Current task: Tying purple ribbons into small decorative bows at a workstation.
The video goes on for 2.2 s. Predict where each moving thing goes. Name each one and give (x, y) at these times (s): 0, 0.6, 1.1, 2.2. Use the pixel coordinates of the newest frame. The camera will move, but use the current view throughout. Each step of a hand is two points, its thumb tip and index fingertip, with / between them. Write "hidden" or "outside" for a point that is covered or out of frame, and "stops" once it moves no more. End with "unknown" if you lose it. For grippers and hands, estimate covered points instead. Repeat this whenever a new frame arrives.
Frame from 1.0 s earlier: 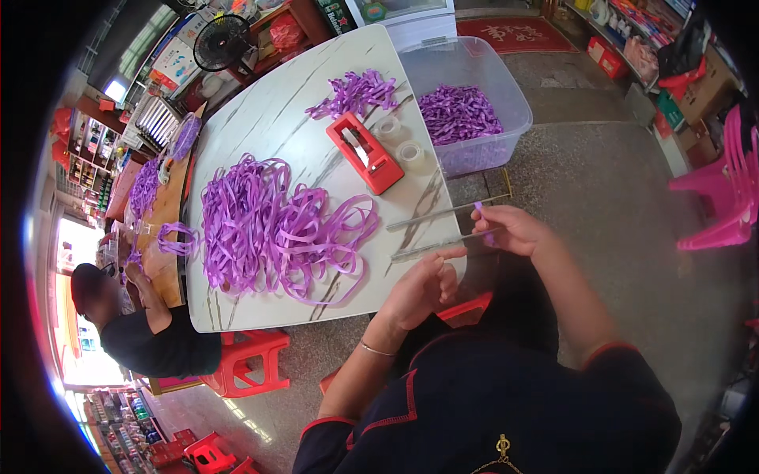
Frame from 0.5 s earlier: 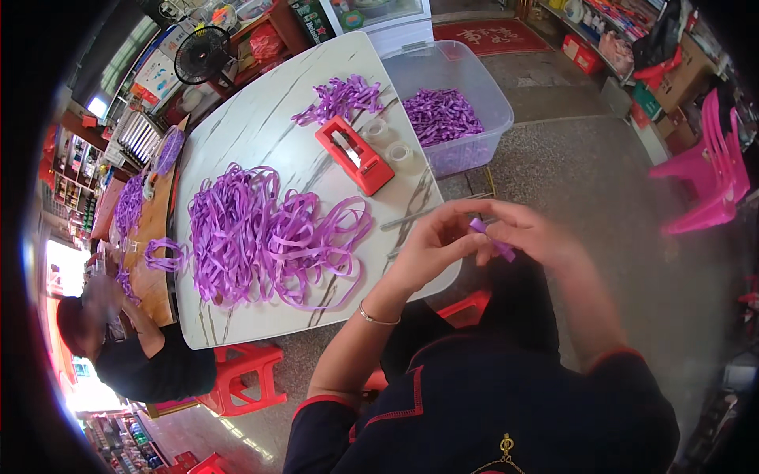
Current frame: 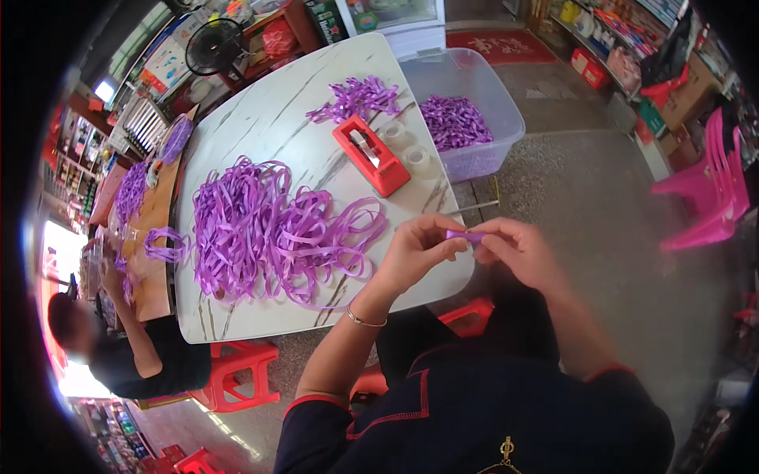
loose purple ribbon loop: (361, 222) (361, 222) (359, 227) (386, 227)
left hand: (458, 242)/(460, 231) (338, 130)/(339, 125) (337, 250)/(331, 242) (372, 236)/(366, 230)
right hand: (481, 244)/(470, 231) (435, 282)/(432, 278) stops

